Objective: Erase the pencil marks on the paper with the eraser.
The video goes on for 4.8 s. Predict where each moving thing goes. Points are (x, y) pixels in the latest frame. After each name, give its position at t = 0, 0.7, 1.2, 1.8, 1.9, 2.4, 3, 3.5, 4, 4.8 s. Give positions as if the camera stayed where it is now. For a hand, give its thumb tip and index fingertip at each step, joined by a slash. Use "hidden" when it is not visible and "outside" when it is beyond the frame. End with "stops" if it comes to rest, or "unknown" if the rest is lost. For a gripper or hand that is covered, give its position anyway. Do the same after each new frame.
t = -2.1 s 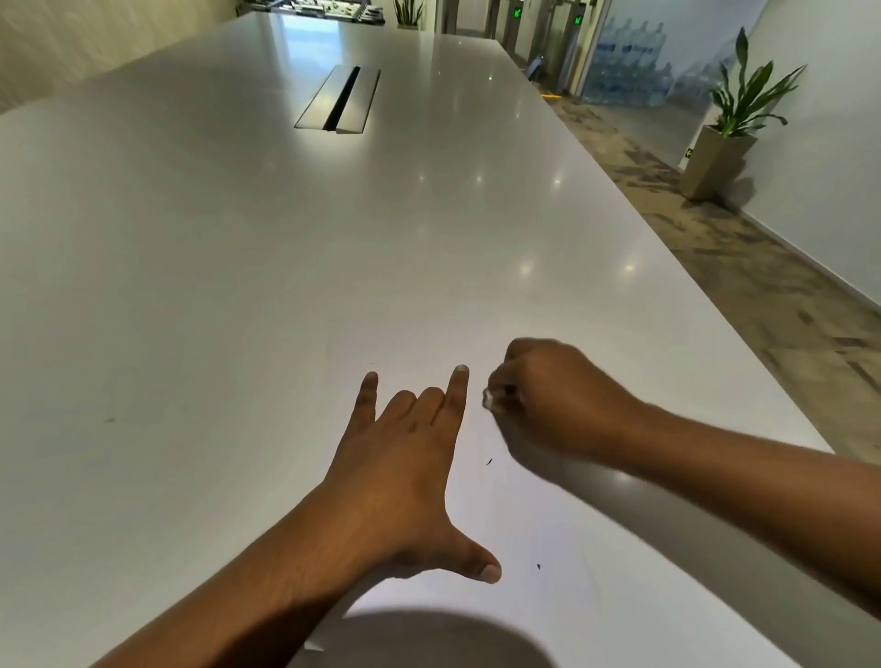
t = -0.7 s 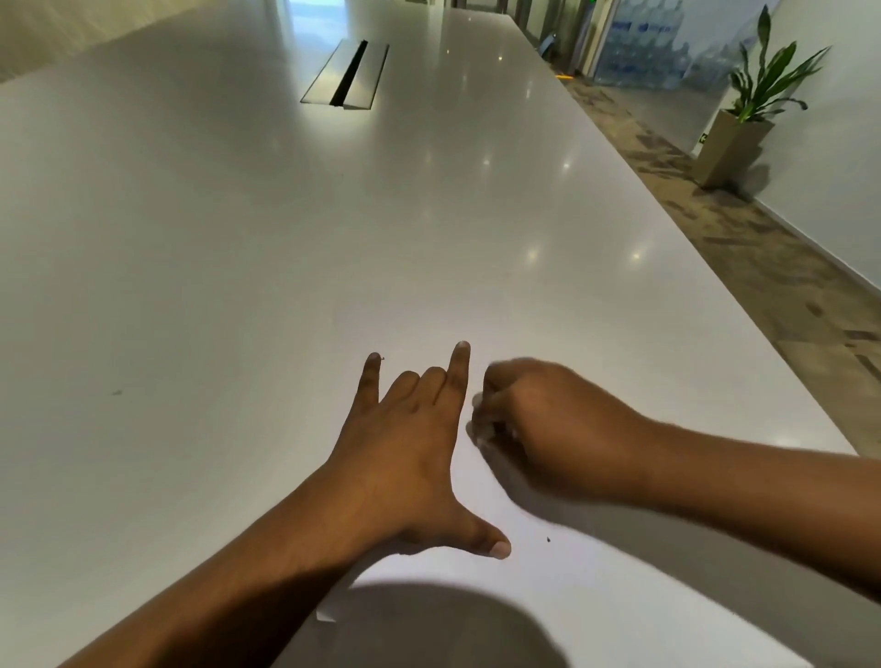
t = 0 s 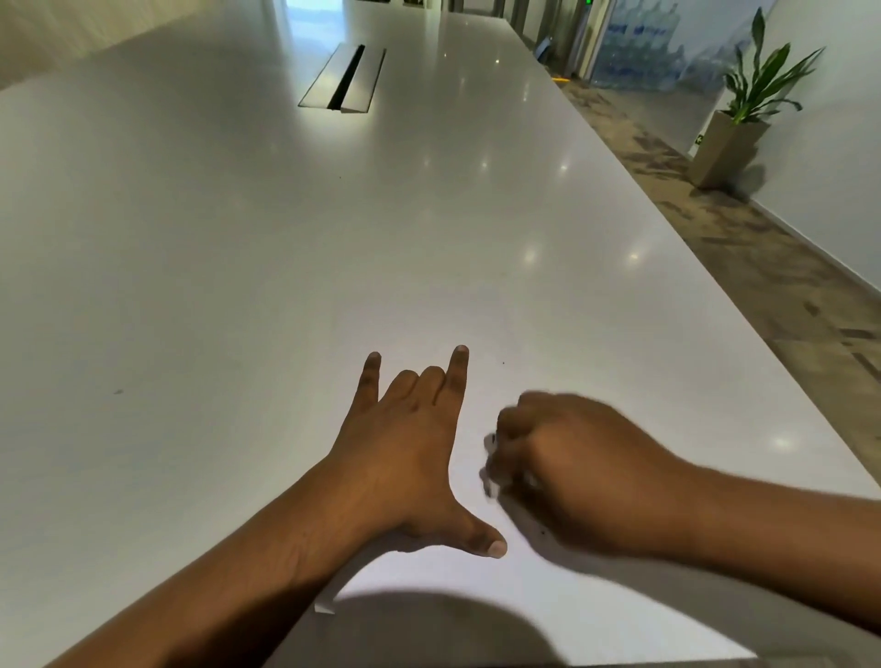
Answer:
small white eraser in striped sleeve: (491, 461) (504, 436) (541, 426) (506, 430) (493, 431) (490, 388) (486, 406) (446, 500) (485, 385) (440, 329)
left hand: (504, 541)/(464, 341) (508, 538)/(466, 342) (402, 400)/(414, 335) (493, 528)/(463, 384) (491, 535)/(451, 383) (490, 535)/(447, 379) (491, 542)/(413, 333) (488, 542)/(416, 335) (430, 438)/(403, 328) (403, 471)/(378, 308)
right hand: (501, 484)/(501, 502) (495, 443)/(487, 445) (503, 434)/(515, 425) (501, 447)/(500, 428) (494, 442)/(484, 432) (493, 388)/(479, 397) (489, 408)/(483, 413) (454, 508)/(443, 517) (471, 396)/(477, 388) (432, 327)/(436, 336)

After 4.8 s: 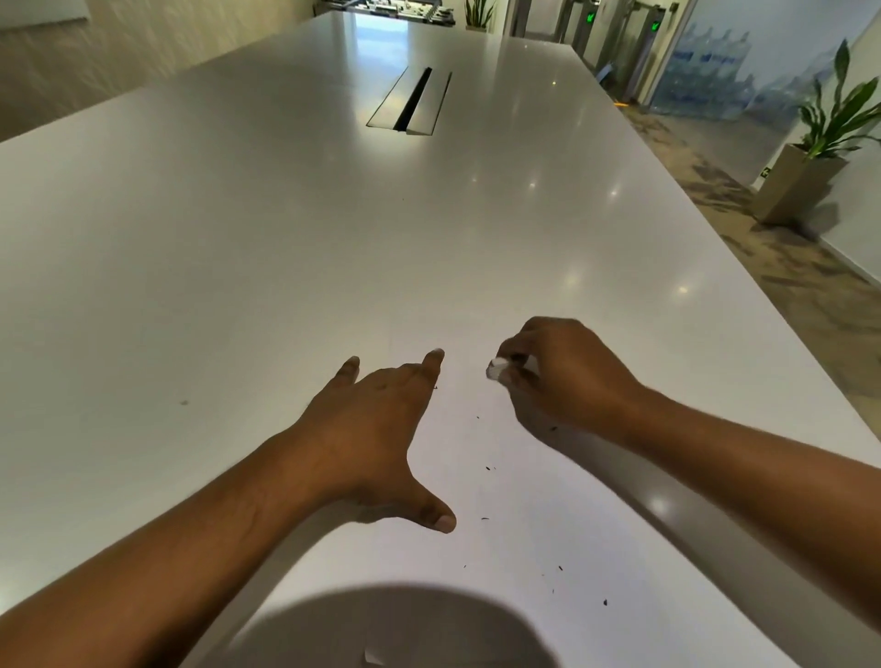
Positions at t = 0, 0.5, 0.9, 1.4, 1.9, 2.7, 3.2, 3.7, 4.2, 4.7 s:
small white eraser in striped sleeve: (500, 368) (477, 371) (521, 419) (472, 505) (503, 503) (459, 518) (520, 495) (513, 436) (514, 484) (541, 525)
left hand: (456, 520)/(440, 342) (457, 520)/(442, 343) (458, 524)/(441, 350) (456, 522)/(443, 351) (458, 523)/(441, 349) (478, 603)/(440, 399) (479, 611)/(448, 406) (474, 609)/(429, 493) (474, 610)/(427, 490) (478, 622)/(446, 482)
right hand: (492, 366)/(495, 374) (475, 362)/(478, 372) (515, 423)/(514, 424) (469, 497)/(461, 501) (497, 504)/(488, 506) (454, 519)/(442, 521) (517, 495)/(507, 498) (506, 430)/(504, 433) (505, 474)/(500, 470) (535, 526)/(527, 532)

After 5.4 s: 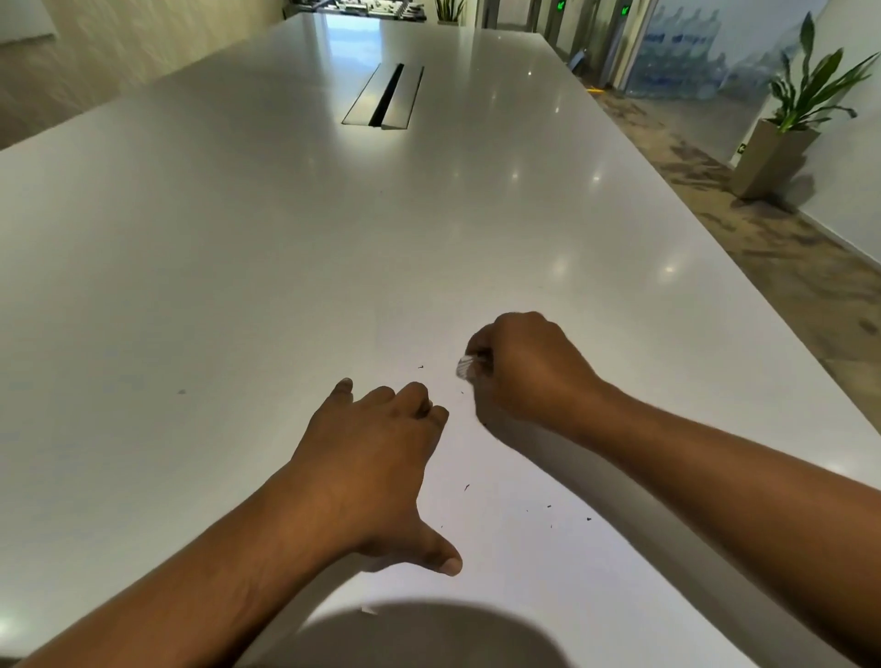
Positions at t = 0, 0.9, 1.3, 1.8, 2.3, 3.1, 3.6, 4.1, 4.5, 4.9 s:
small white eraser in striped sleeve: (468, 366) (496, 378) (519, 320) (563, 312) (523, 417) (573, 456) (568, 472) (565, 523) (546, 541) (547, 430)
left hand: (469, 562)/(442, 432) (468, 564)/(447, 422) (466, 563)/(448, 422) (468, 563)/(445, 424) (465, 559)/(453, 402) (590, 588)/(545, 384) (584, 580)/(529, 387) (579, 580)/(537, 387) (574, 591)/(529, 379) (573, 586)/(530, 377)
right hand: (476, 365)/(472, 367) (493, 386)/(499, 372) (524, 316)/(519, 319) (565, 311)/(555, 309) (524, 414)/(517, 420) (564, 463)/(560, 456) (554, 484)/(549, 480) (557, 540)/(548, 519) (540, 553)/(529, 548) (542, 434)/(539, 433)

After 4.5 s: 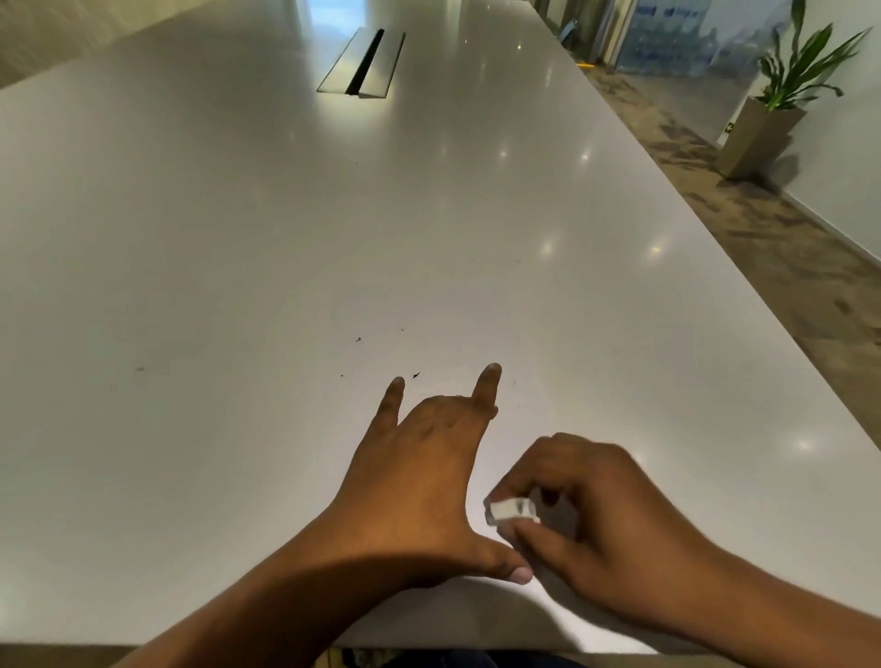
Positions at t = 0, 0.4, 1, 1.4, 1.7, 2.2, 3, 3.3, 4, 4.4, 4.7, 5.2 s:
small white eraser in striped sleeve: (512, 511) (518, 403) (521, 350) (487, 316) hidden hidden hidden (488, 378) (527, 382) (525, 406) (498, 476) (523, 402)
left hand: (540, 559)/(498, 350) (539, 554)/(500, 349) (535, 552)/(498, 363) (535, 547)/(500, 375) (531, 540)/(497, 376) (531, 534)/(498, 371) (533, 543)/(497, 370) (532, 540)/(494, 368) (540, 543)/(497, 362) (537, 554)/(492, 363) (538, 558)/(492, 364) (534, 516)/(508, 349)
right hand: (506, 523)/(495, 518) (513, 407)/(510, 406) (521, 345)/(517, 357) (492, 316)/(486, 324) (500, 336)/(496, 343) (481, 346)/(478, 355) (525, 364)/(524, 361) (492, 375)/(482, 383) (521, 375)/(522, 382) (519, 400)/(519, 407) (495, 477)/(488, 474) (513, 408)/(511, 400)

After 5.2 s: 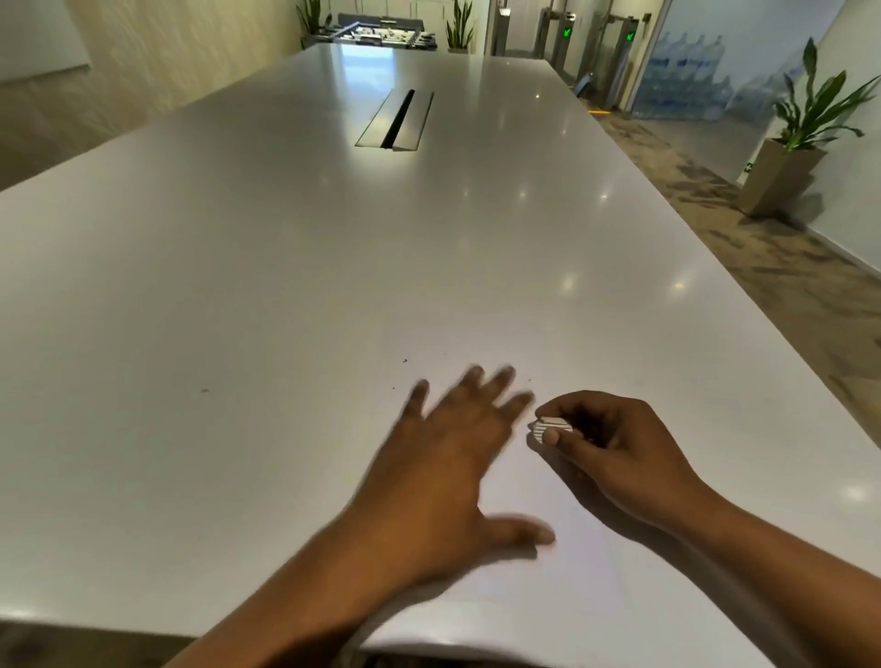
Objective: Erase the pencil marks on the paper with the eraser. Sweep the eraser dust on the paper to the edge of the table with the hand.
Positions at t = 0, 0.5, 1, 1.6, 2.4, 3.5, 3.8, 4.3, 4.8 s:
small white eraser in striped sleeve: (549, 428) (473, 436) (396, 428) (427, 432) (490, 391) (515, 387) (576, 369) (600, 333) (598, 337)
left hand: (562, 533)/(535, 378) (402, 512)/(395, 389) (401, 514)/(396, 389) (402, 515)/(404, 397) (401, 515)/(400, 393) (398, 511)/(394, 386) (415, 480)/(411, 373) (436, 454)/(406, 386) (434, 448)/(404, 396)
right hand: (539, 434)/(537, 426) (479, 439)/(469, 437) (396, 429)/(390, 438) (427, 427)/(426, 439) (488, 395)/(465, 383) (529, 393)/(519, 377) (585, 378)/(580, 364) (601, 334)/(607, 338) (594, 344)/(603, 341)

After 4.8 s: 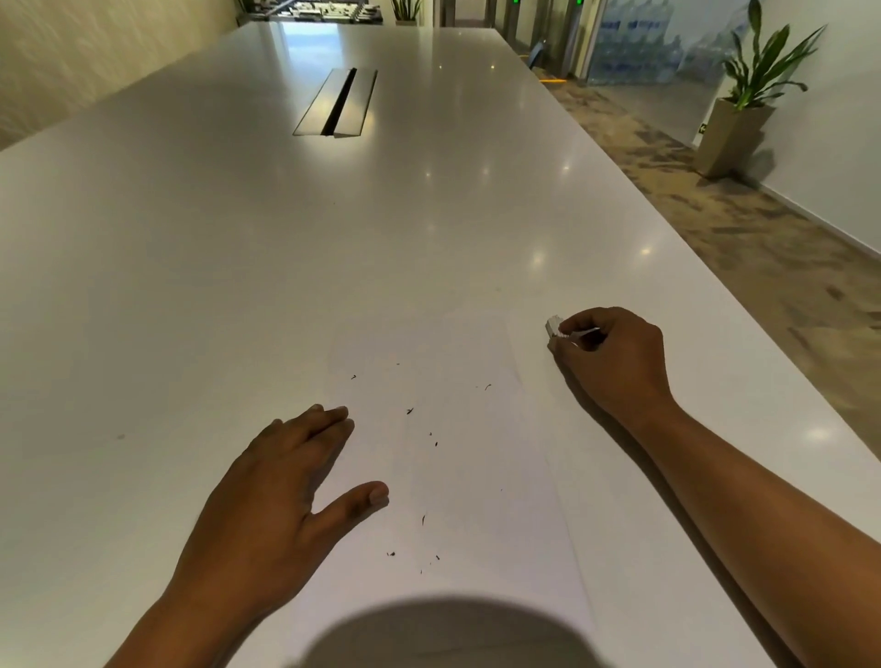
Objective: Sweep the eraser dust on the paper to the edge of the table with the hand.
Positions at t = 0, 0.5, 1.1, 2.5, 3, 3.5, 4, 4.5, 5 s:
dark eraser dust crumbs: (425, 468) (425, 468) (416, 458) (343, 383) hidden hidden hidden hidden (452, 416)
left hand: (380, 482)/(352, 417) (390, 619)/(349, 434) (390, 638)/(340, 438) (390, 636)/(340, 431) (393, 629)/(329, 429) (400, 622)/(335, 437) (390, 618)/(344, 487) (388, 612)/(333, 504) (394, 616)/(327, 423)
right hand: (554, 336)/(563, 332) (501, 501)/(489, 420) (440, 518)/(422, 422) (302, 451)/(373, 360) (349, 434)/(430, 359) (371, 443)/(431, 367) (381, 450)/(450, 374) (384, 425)/(465, 363) (311, 441)/(365, 361)

